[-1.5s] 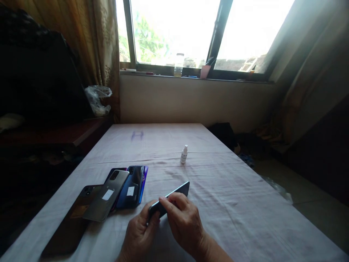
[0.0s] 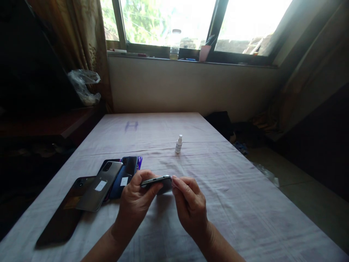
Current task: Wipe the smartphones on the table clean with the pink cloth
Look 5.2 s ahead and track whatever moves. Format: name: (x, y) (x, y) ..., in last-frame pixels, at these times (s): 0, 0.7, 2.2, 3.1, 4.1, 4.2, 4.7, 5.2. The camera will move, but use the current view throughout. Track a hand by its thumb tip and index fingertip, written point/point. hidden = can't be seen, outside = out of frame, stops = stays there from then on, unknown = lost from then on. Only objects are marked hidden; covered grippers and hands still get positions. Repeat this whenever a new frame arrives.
teal-backed smartphone with black screen: (159, 183) (166, 182) (162, 197) stops
left hand: (161, 182)/(155, 178) (165, 181)/(168, 176) (151, 217)/(150, 191) (150, 217)/(152, 193) stops
right hand: (178, 189)/(173, 178) (190, 175)/(185, 165) (186, 196)/(178, 189) (187, 196)/(179, 188) (187, 192)/(179, 185) stops

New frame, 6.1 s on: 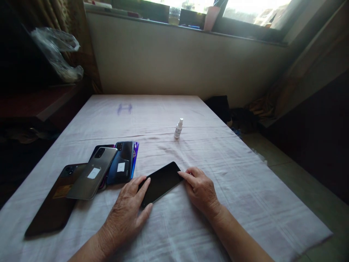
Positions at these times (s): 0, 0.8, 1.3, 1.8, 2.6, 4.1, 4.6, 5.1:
left hand: (148, 202)/(151, 180) (148, 201)/(151, 180) (148, 201)/(151, 180) (149, 202)/(152, 181) (152, 212)/(155, 190) (153, 213)/(155, 188) (151, 208)/(153, 186) (150, 207)/(154, 186)
right hand: (189, 179)/(178, 173) (181, 166)/(172, 164) (191, 178)/(179, 174) (187, 189)/(176, 183) (189, 183)/(179, 175) (182, 176)/(173, 171) (180, 175)/(172, 169) (180, 173)/(173, 167)

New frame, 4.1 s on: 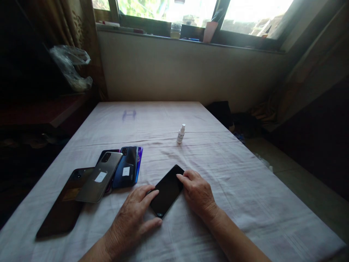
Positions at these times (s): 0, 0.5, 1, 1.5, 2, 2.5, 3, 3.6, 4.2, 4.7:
left hand: (157, 217)/(158, 192) (154, 213)/(157, 190) (154, 211)/(158, 190) stops
right hand: (185, 181)/(176, 175) (183, 180)/(175, 173) (183, 177)/(176, 172) (181, 173)/(175, 167) (173, 177)/(167, 172) (172, 181)/(166, 175) (175, 183)/(168, 178) (178, 185)/(171, 178) (185, 184)/(177, 177) (187, 190)/(178, 182)

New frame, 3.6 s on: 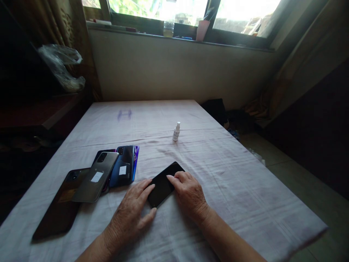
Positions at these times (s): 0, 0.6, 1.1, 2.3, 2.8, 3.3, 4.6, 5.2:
right hand: (175, 181)/(168, 176) (181, 181)/(173, 174) (183, 186)/(174, 179) (168, 182)/(163, 178) (163, 181)/(159, 177) (161, 190)/(156, 187) (159, 195)/(154, 191) (168, 196)/(162, 191)

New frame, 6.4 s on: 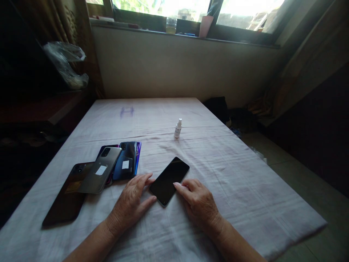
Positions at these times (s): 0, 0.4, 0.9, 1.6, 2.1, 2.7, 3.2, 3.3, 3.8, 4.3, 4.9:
left hand: (154, 194)/(153, 174) (154, 194)/(153, 175) (158, 201)/(163, 192) (164, 197)/(184, 175) (177, 191)/(173, 165) (161, 184)/(160, 165) stops
right hand: (182, 191)/(174, 185) (186, 191)/(177, 184) (184, 173)/(175, 170) (195, 189)/(183, 190) (200, 174)/(190, 170) (196, 180)/(185, 175) (192, 173)/(182, 169) (193, 177)/(183, 173) (194, 179)/(184, 175) (196, 178)/(186, 173) (194, 173)/(185, 167)

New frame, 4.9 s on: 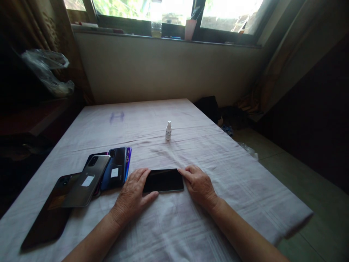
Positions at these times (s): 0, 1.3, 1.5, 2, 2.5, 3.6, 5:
teal-backed smartphone with black screen: (162, 180) (161, 180) (161, 180) (166, 185) (165, 186) (168, 185) (169, 184)
left hand: (154, 190)/(151, 170) (154, 190)/(151, 170) (153, 191)/(151, 170) (154, 205)/(154, 177) stops
right hand: (185, 175)/(177, 170) (181, 188)/(174, 186) (180, 177)/(172, 175) (185, 170)/(177, 166) (180, 173)/(172, 169) (190, 187)/(181, 182) (192, 180)/(183, 174)

